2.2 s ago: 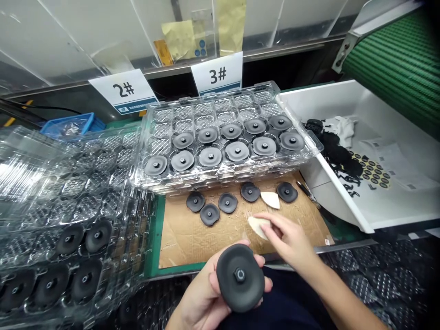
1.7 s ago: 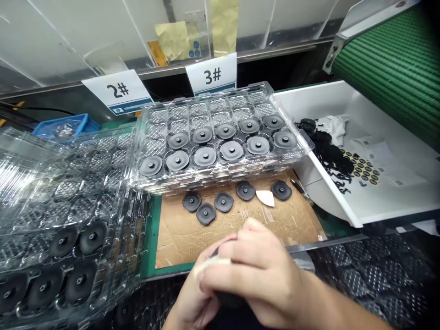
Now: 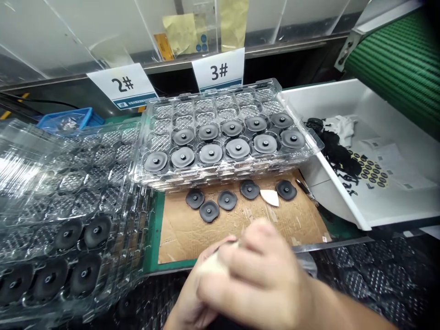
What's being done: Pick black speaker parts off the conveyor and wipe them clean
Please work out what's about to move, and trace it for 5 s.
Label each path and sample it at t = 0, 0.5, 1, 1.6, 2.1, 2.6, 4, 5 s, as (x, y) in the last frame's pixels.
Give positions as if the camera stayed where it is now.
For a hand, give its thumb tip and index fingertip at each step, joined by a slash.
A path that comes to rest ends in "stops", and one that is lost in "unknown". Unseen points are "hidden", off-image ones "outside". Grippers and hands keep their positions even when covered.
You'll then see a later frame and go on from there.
black speaker part: (221, 257) (222, 263) (221, 253) (231, 266) (233, 268) (232, 264) hidden (236, 279)
white wedge sponge: (214, 261) (220, 272) (226, 284) (231, 236) (248, 231) (257, 228) hidden hidden
right hand: (222, 275)/(211, 280) (248, 238)/(240, 238) (226, 274)/(204, 274) (252, 259)/(229, 246) (249, 239)/(227, 240) (260, 226)/(252, 221) (240, 243)/(222, 244) (237, 268)/(216, 268)

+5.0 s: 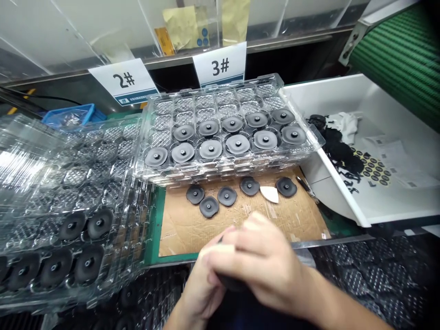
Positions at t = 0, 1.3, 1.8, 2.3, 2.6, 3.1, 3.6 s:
black speaker part: (233, 270) (220, 246) (218, 251) (216, 257) (216, 259) (221, 239) (234, 241)
white wedge sponge: hidden (241, 252) (220, 248) (253, 218) stops
left hand: (218, 280)/(229, 229) (213, 268)/(217, 224) unknown
right hand: (234, 258)/(214, 257) (241, 254)/(223, 250) (230, 256)/(211, 258) (259, 222)/(251, 215) (254, 228)/(243, 228) (253, 232)/(241, 232) (254, 243)/(249, 240)

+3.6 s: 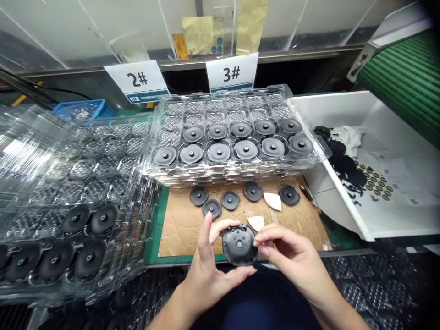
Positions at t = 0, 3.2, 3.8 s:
black speaker part: (240, 245) hidden (48, 217)
black speaker part: hidden (272, 252) (231, 226)
white wedge sponge: (256, 223) (256, 223) (274, 218)
right hand: (260, 248)/(255, 244) (270, 277)/(264, 223) (274, 221)/(270, 210)

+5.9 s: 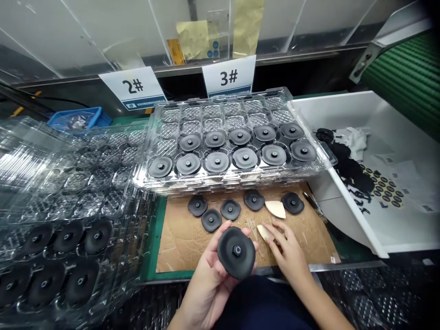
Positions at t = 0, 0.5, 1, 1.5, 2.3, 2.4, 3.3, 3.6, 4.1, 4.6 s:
black speaker part: (236, 253) (234, 246) (231, 256) (237, 256) (237, 272) (234, 272) (231, 255) (225, 263) (240, 274) (238, 269)
white wedge sponge: (265, 233) (277, 228) (254, 248) (241, 255) (253, 240) (267, 227) (233, 270) (229, 294) (252, 256) (243, 265)
left hand: (223, 263)/(228, 226) (229, 257)/(225, 222) (225, 262)/(222, 226) (230, 261)/(225, 224) (223, 271)/(236, 239) (215, 276)/(235, 242) (224, 261)/(225, 228) (222, 272)/(224, 231) (230, 286)/(231, 237) unknown
right hand: (269, 239)/(264, 227) (274, 229)/(269, 216) (255, 245)/(245, 239) (259, 258)/(245, 239) (262, 238)/(248, 235) (268, 225)/(258, 218) (239, 270)/(221, 256) (232, 277)/(214, 269) (266, 280)/(245, 268) (259, 256)/(238, 249)

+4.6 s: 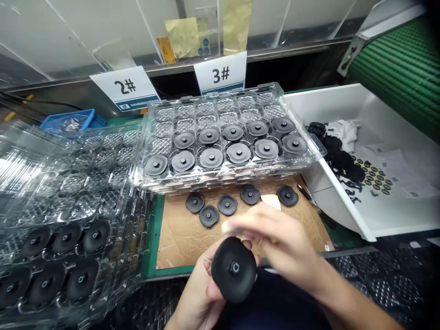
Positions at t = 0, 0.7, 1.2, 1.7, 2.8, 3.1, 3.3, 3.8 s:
black speaker part: (231, 257) (228, 251) (230, 261) hidden (221, 254) (227, 268) (222, 268) (227, 268)
white wedge sponge: (234, 251) (218, 263) (254, 263) (220, 266) (212, 281) (223, 247) (233, 226) (267, 227)
right hand: (250, 242)/(230, 237) (241, 272)/(220, 261) (254, 265)/(235, 260) (236, 272)/(217, 275) (232, 281)/(210, 271) (235, 267)/(215, 263) (245, 225)/(226, 223) (267, 232)/(256, 220)

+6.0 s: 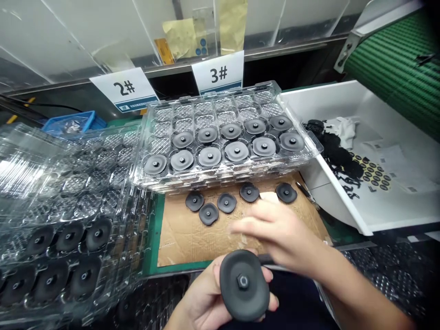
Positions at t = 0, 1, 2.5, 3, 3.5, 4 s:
black speaker part: (244, 285) (244, 287) hidden (232, 268) (228, 261) (230, 276)
white wedge sponge: hidden hidden (221, 263) (248, 235) (217, 248) (223, 261)
left hand: (244, 266)/(261, 266) (236, 267)/(241, 262) unknown
right hand: (250, 243)/(233, 240) (247, 285)/(225, 292) (238, 261)/(221, 266) (255, 235)/(244, 230) (227, 265)/(208, 256) (235, 269)/(215, 271)

